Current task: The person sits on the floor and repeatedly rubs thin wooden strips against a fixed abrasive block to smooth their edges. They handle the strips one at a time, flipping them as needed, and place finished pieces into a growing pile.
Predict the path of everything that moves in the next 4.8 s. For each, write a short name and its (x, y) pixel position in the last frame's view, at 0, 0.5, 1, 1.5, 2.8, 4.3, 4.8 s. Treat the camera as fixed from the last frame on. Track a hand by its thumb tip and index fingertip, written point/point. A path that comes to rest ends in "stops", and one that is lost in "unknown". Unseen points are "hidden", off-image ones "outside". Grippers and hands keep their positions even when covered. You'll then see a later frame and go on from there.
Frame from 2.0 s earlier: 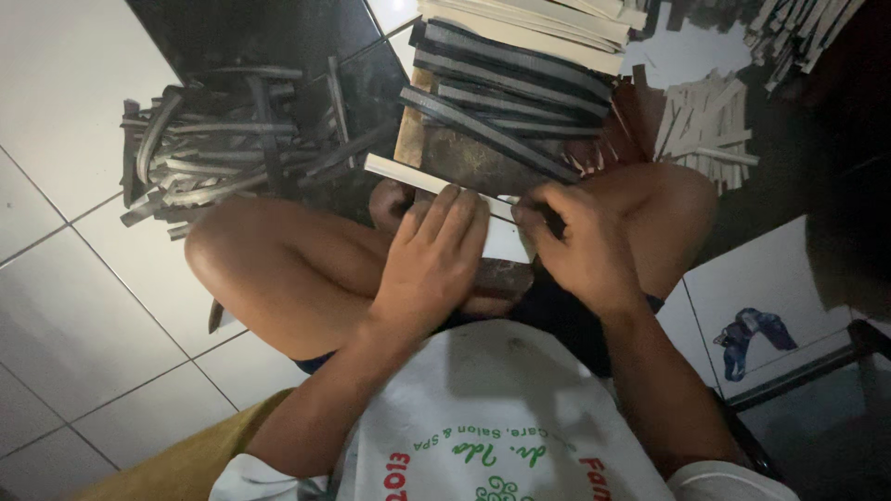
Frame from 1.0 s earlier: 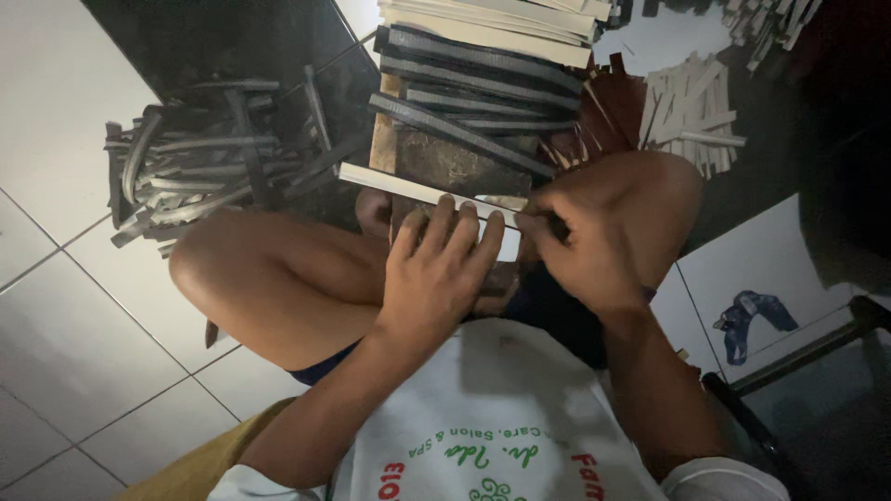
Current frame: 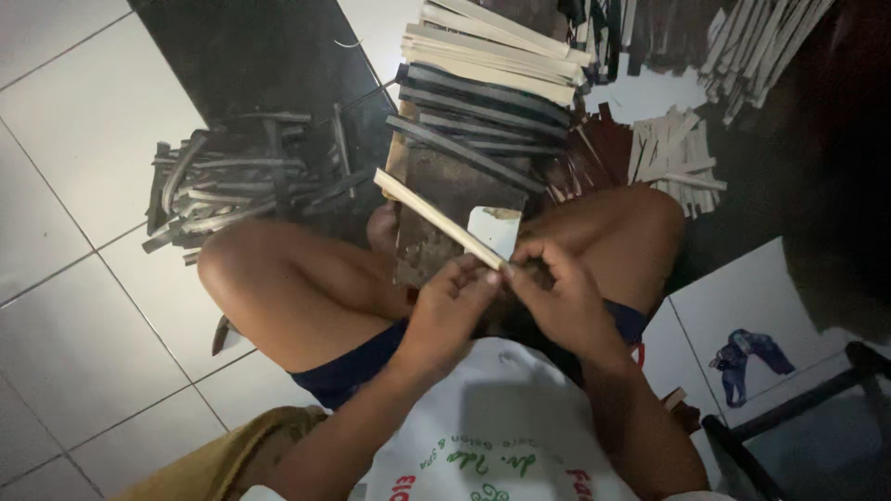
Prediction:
cream strip with black backing: (440, 220) (461, 261) (478, 267) outside hidden hidden hidden
black strip with grey center: hidden hidden hidden hidden (448, 247) (384, 238) (390, 240)
left hand: (494, 275)/(500, 261) (464, 279)/(465, 282) (404, 206)/(416, 208) (389, 213)/(404, 201) (398, 205)/(380, 183) (357, 220)/(362, 206) (370, 216)/(361, 198)
right hand: (508, 271)/(510, 260) (518, 333)/(518, 333) (545, 322)/(538, 317) (624, 44)/(626, 47) (503, 36)/(509, 20) (424, 241)/(428, 238) (414, 237)/(422, 234)

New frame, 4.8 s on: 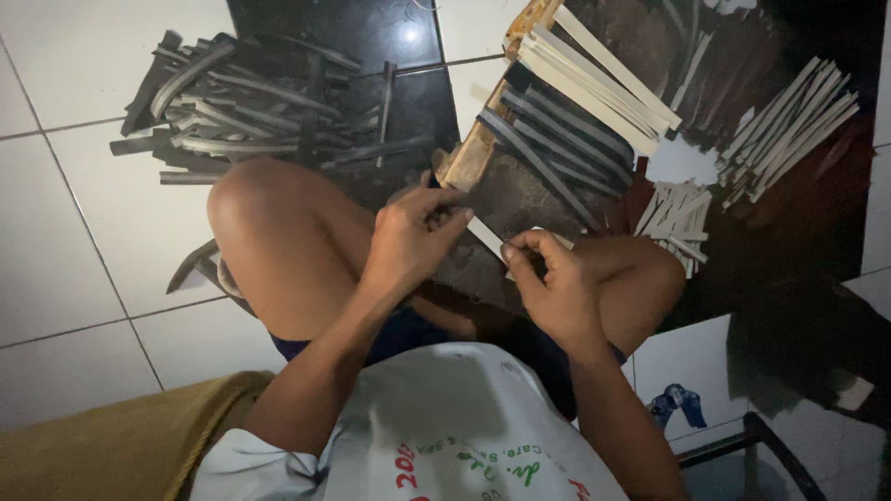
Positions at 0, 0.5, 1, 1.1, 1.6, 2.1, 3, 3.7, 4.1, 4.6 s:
black strip with grey center: (477, 244) (489, 246) (498, 245) (497, 243) (511, 238) (512, 233) (528, 242) (527, 240) (532, 249) (542, 278)
cream strip: (483, 234) (497, 237) (502, 235) (498, 232) (507, 242) (509, 240) (524, 247) (520, 244) (527, 253) (536, 283)
left hand: (468, 213)/(460, 191) (470, 244)/(485, 229) (486, 272)/(491, 230) (481, 261)/(493, 228) (492, 259)/(501, 234) (502, 275)/(519, 241) (545, 304)/(569, 273) (541, 327)/(584, 286) (550, 323)/(584, 295) (578, 336)/(575, 328)
right hand: (506, 248)/(508, 246) (521, 256)/(533, 262) (522, 248)/(536, 253) (512, 242)/(531, 243) (547, 270)/(559, 270) (554, 274)/(568, 274) (582, 288)/(584, 283) (572, 291)/(568, 295) (580, 297)/(575, 296) (583, 358)/(576, 355)

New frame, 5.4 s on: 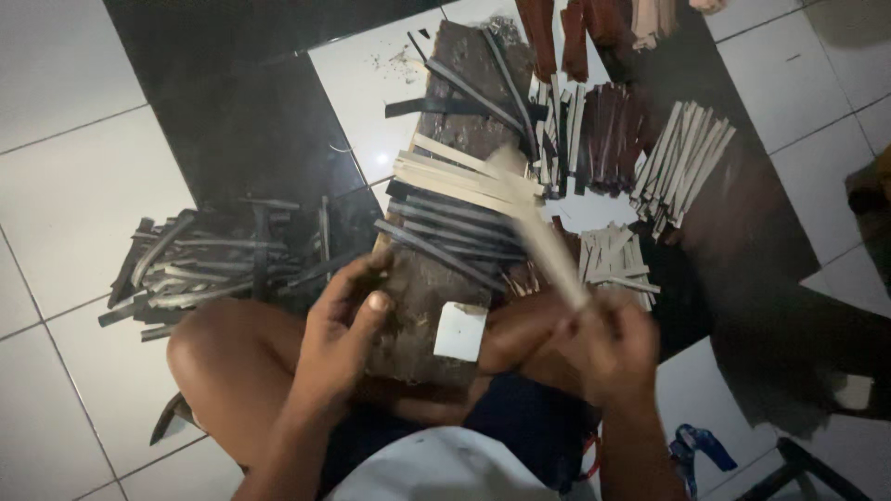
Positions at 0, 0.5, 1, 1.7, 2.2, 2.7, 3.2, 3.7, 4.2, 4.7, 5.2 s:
black strip with grey center: (511, 86) (507, 79) (526, 132) (415, 314) (438, 282) (431, 289) (417, 286) (417, 286) (431, 295) (440, 295) (440, 295)
black strip with grey center: (473, 95) (473, 95) (473, 95) (473, 95) (481, 98) (493, 103) (436, 324) stops
black strip with grey center: (440, 255) (440, 255) (440, 255) (440, 255) (440, 255) (440, 255) (440, 255) (440, 255) (442, 258) (424, 268) (424, 268)
left hand: (378, 301)/(383, 269) (356, 298)/(371, 292) (416, 324)/(418, 302) (383, 304)/(383, 311) (380, 268)/(370, 260) (380, 297)/(353, 273) (365, 315)/(368, 308) (357, 307)/(341, 287) (359, 275)/(352, 262) (401, 228)/(393, 187) (429, 268)/(432, 227)
right hand: (580, 318)/(586, 311) (524, 135)/(539, 122) (554, 177)/(550, 157) (464, 327)/(458, 311) (506, 127)/(519, 114) (505, 151)/(509, 138) (479, 359)/(481, 348) (503, 308)/(509, 296) (494, 310)/(497, 304) (515, 246)/(526, 235) (508, 241)/(510, 234)

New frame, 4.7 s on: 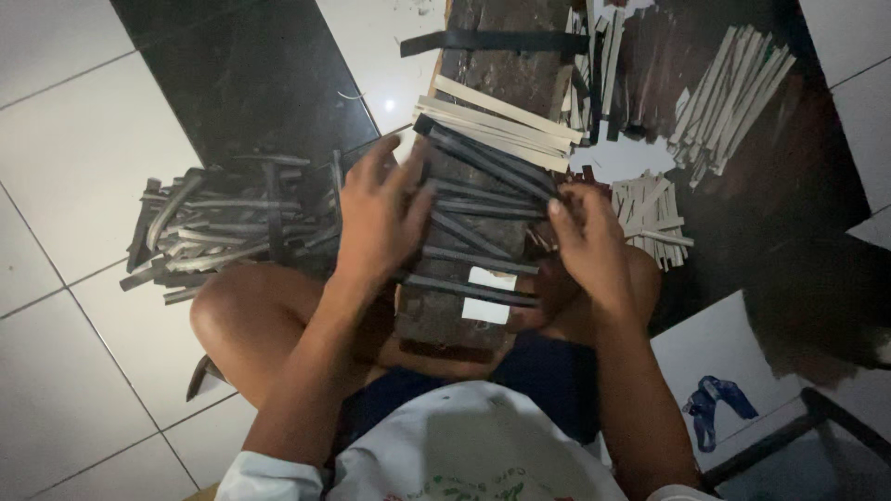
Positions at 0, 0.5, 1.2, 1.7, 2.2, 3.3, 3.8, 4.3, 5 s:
black strip with grey center: (494, 160) (497, 154) (498, 198) (381, 287) (436, 323) (403, 335) (422, 331) (413, 330) hidden
cream strip: hidden hidden hidden hidden (483, 138) (416, 323) (428, 320) (416, 316) (426, 318)
left hand: (429, 189)/(419, 143) (461, 233)/(463, 187) (444, 234)/(429, 193) (398, 275)/(391, 250) (394, 303)/(383, 291) (389, 311)/(379, 296) (394, 332)/(409, 314) (422, 363)/(416, 317) (428, 353)/(434, 320)
right hand: (554, 206)/(565, 192) (546, 200)/(548, 192) (539, 267)/(541, 253) (507, 129)/(514, 104) (528, 177)/(527, 165) (444, 330)/(451, 321) (463, 323)/(477, 318) (438, 320)/(451, 309) (483, 328)/(489, 319)

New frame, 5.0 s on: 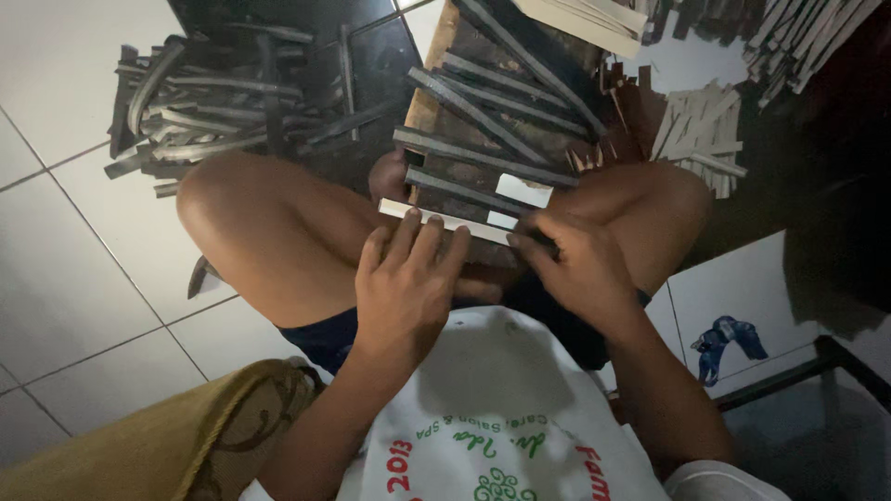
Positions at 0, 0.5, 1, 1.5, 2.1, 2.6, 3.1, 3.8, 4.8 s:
cream strip: (448, 223) (440, 216) (439, 219) (439, 216) (442, 220) (447, 213) (451, 212) (521, 258) (558, 244)
left hand: (449, 263)/(458, 226) (473, 272)/(473, 225) (492, 280)/(479, 228) (478, 269)/(506, 228) (482, 273)/(494, 235) (475, 288)/(464, 283) (465, 302)/(450, 299) (527, 256)/(524, 263) (545, 187)/(543, 203)
right hand: (514, 240)/(521, 231) (504, 235)/(515, 223) (532, 239)/(536, 228) (529, 236)/(536, 221) (526, 251)/(525, 224) (517, 271)/(523, 244) (504, 281)/(513, 259) (565, 337)/(562, 329) (571, 314)/(569, 308)

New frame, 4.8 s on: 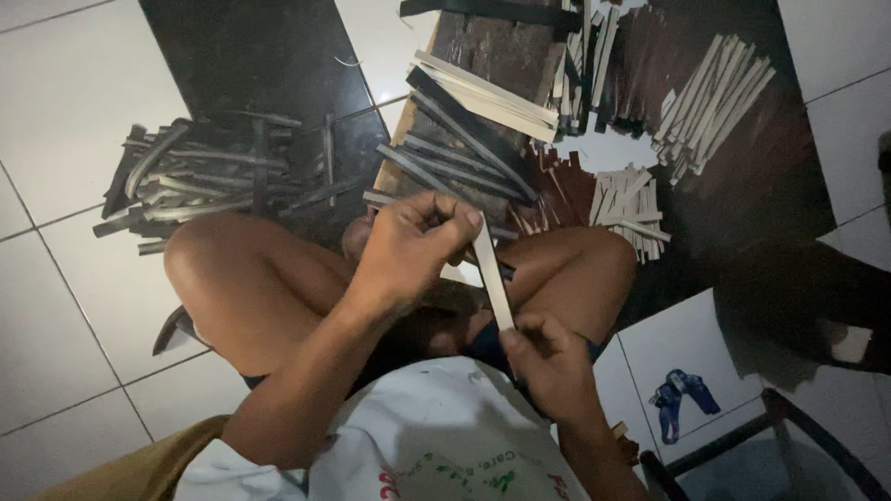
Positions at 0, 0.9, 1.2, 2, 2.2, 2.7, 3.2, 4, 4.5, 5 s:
cream strip: hidden hidden hidden hidden hidden hidden (443, 55) (546, 183) (522, 188) (457, 191)
left hand: (470, 221)/(471, 234) (359, 222)/(371, 222) (347, 201)/(336, 209) (336, 167)/(329, 160) (315, 158)/(309, 143) (409, 129)/(413, 90) (413, 137)/(413, 108) (376, 142)/(364, 123) (360, 160)/(360, 143) (364, 172)/(367, 159)
right hand: (508, 337)/(508, 334) (636, 118)/(644, 119) (589, 85)/(593, 75) (479, 64)/(486, 55) (472, 70)/(480, 65) (450, 131)/(453, 107) (478, 68)/(483, 59) (555, 202)/(557, 204) (530, 208)/(533, 205) (481, 206)/(481, 200)

